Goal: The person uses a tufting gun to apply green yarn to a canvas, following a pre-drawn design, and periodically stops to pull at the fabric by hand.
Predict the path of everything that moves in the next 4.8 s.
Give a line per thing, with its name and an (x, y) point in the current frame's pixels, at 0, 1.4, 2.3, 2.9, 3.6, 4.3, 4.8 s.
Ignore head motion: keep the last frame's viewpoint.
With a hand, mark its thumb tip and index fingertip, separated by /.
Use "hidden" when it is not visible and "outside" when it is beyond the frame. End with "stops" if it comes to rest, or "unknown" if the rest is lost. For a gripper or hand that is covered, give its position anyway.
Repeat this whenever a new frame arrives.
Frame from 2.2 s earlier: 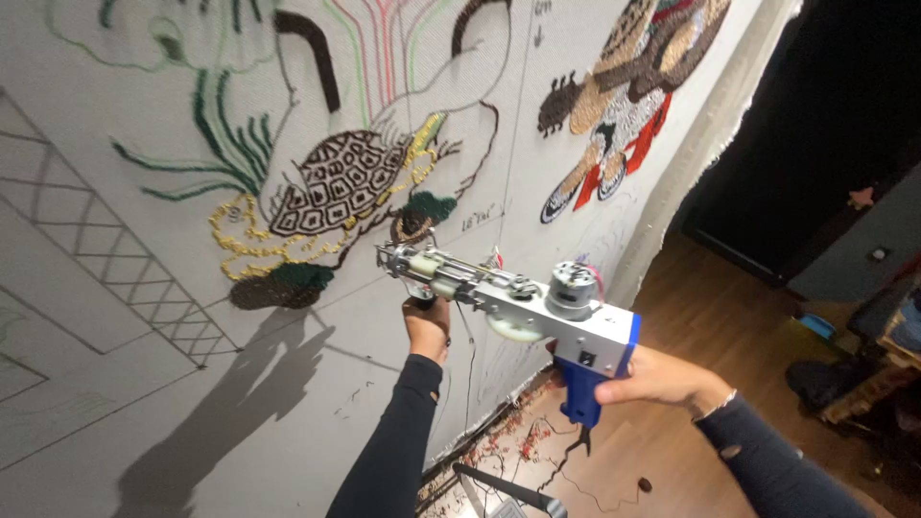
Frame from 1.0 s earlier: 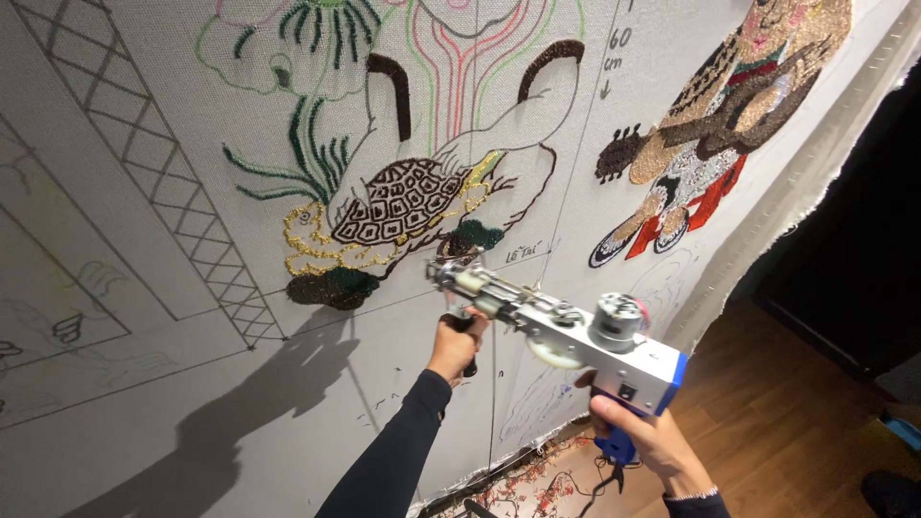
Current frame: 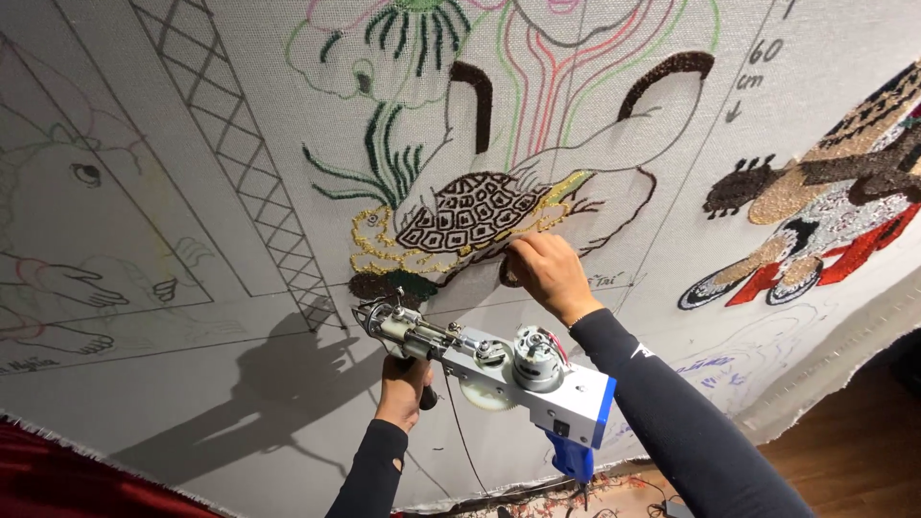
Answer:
silver and blue tufting gun: (501, 378) (501, 388) (507, 392) (508, 402) (513, 407) (508, 412) (515, 418)
left hand: (428, 349)/(426, 363) (428, 343)/(428, 365) (437, 346)/(435, 363) (434, 364)/(433, 374) (440, 367)/(439, 380) (433, 374)/(432, 384) (439, 380)/(437, 388)
right hand: (514, 263)/(513, 244) (507, 251)/(511, 240) (529, 255)/(533, 247) (509, 239)/(517, 237) (514, 252)/(524, 240) (547, 237)/(557, 238) (519, 248)/(526, 237)

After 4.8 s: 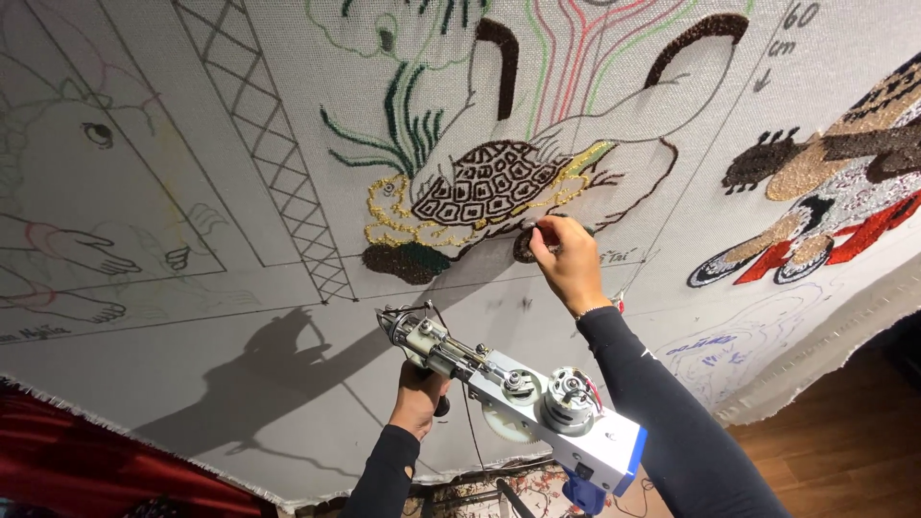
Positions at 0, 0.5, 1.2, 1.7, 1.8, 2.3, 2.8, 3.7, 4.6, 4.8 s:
silver and blue tufting gun: (524, 406) (520, 406) (518, 412) (511, 410) (511, 411) (512, 412) (555, 347) (644, 361) stops
left hand: (447, 367)/(445, 376) (443, 366)/(441, 378) (440, 371)/(438, 381) (435, 370)/(433, 383) (435, 372)/(432, 384) (438, 372)/(433, 385) (467, 323)/(460, 341) (543, 317)/(532, 308) (523, 305)/(508, 303) (522, 304)/(506, 305)
right hand: (534, 234)/(541, 222) (539, 231)/(548, 228) (513, 236)/(522, 232) (522, 243)/(530, 244) (525, 249)/(534, 248) (534, 245)/(537, 239) (689, 393)/(591, 370) (636, 441)/(614, 425) (633, 424)/(611, 410) (632, 423)/(608, 408)

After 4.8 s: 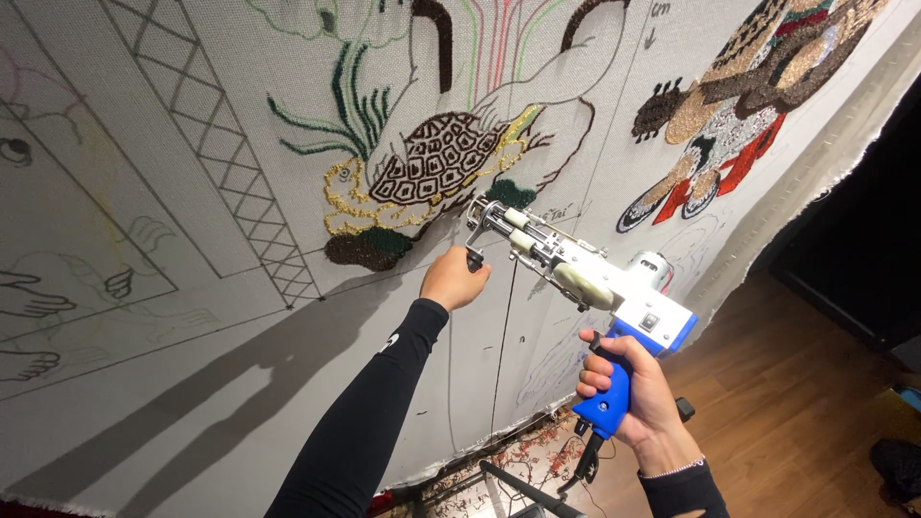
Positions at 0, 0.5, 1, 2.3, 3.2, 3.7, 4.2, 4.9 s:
silver and blue tufting gun: (604, 288) (597, 286) (559, 272) (545, 271) (549, 268) (555, 268) (559, 266) (590, 270)
left hand: (488, 268)/(473, 273) (482, 263)/(464, 265) (453, 241)/(436, 235) (437, 234)/(429, 227) (443, 234)/(431, 226) (447, 235)/(433, 226) (450, 236)/(437, 228) (484, 253)/(467, 253)
right hand: (607, 342)/(584, 336) (597, 337)/(575, 331) (550, 313)/(535, 309) (546, 304)/(535, 304) (547, 305)/(534, 303) (546, 303)/(534, 302) (551, 308)/(541, 308) (595, 327)/(568, 315)

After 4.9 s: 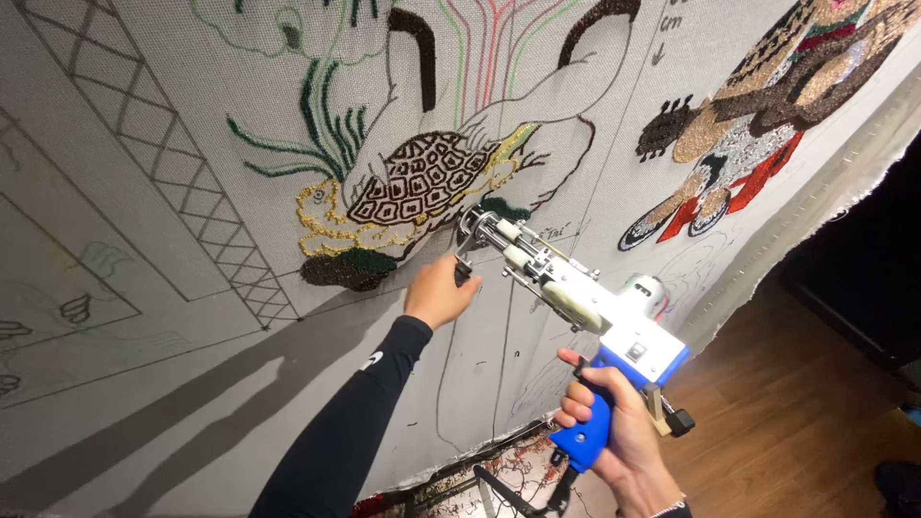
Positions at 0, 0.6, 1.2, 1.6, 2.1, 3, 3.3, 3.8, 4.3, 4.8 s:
silver and blue tufting gun: (587, 305) (639, 313) (650, 311) (658, 313) (667, 319) (685, 316) (673, 318) (676, 311) (672, 304) (653, 292)
left hand: (476, 280)/(459, 279) (463, 221)/(475, 228) (488, 227)/(481, 218) (499, 230)/(496, 227) (471, 215)/(458, 219) (474, 273)/(460, 277) (546, 324)/(531, 288) (574, 287)/(569, 275) (574, 279)/(572, 286) (563, 280)/(560, 288)
right hand: (589, 373)/(562, 354) (651, 385)/(618, 363) (659, 385)/(627, 363) (668, 389)/(636, 366) (678, 394)/(647, 372) (693, 390)/(668, 373) (684, 397)/(656, 371) (692, 389)/(662, 364) (685, 381)/(658, 357) (668, 369)/(641, 348)

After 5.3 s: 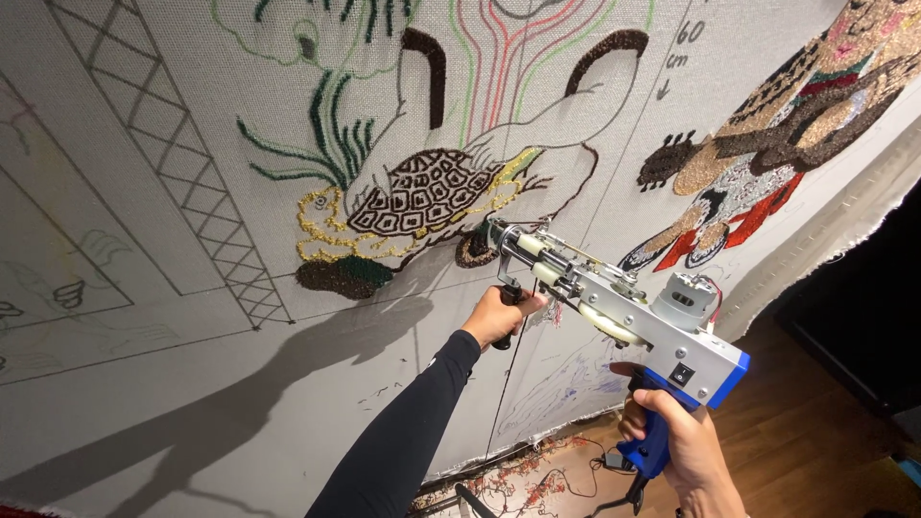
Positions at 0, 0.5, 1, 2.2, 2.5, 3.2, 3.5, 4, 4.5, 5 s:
silver and blue tufting gun: (630, 315) (628, 310) (600, 307) (582, 308) (582, 306) (582, 307) (584, 307) (583, 305) (609, 317) (661, 333)
left hand: (545, 300)/(541, 307) (543, 295)/(536, 304) (531, 281)/(527, 275) (508, 261)/(501, 264) (494, 266)/(494, 266) (497, 259)/(487, 266) (496, 260)/(482, 276) (493, 262)/(476, 273) (520, 279)/(517, 260) (561, 289)/(565, 285)
right hand: (641, 393)/(618, 373) (635, 385)/(615, 366) (606, 377)/(596, 355) (574, 375)/(564, 369) (565, 376)/(551, 361) (567, 376)/(555, 368) (571, 376)/(556, 368) (572, 375)/(558, 365) (609, 391)/(582, 366) (663, 413)/(629, 382)

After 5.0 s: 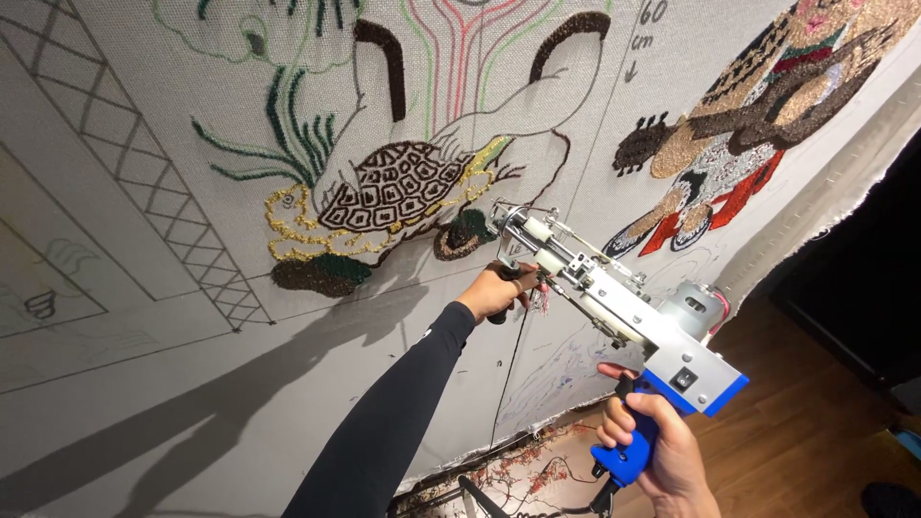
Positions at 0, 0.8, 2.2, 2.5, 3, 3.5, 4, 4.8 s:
silver and blue tufting gun: (633, 318) (651, 330) (610, 312) (607, 309) (586, 295) (555, 292) stops
left hand: (536, 278)/(541, 274) (489, 245)/(496, 251) (526, 291)/(517, 296) (524, 290)/(516, 293) (512, 275)/(510, 279) (493, 261)/(486, 258) (477, 258)/(477, 269) (477, 256)/(470, 273)
right hand: (633, 398)/(601, 369) (655, 410)/(625, 383) (614, 387)/(587, 364) (610, 383)/(583, 360) (584, 366)/(563, 344) (548, 352)/(537, 333) (543, 357)/(530, 351) (550, 357)/(537, 350)

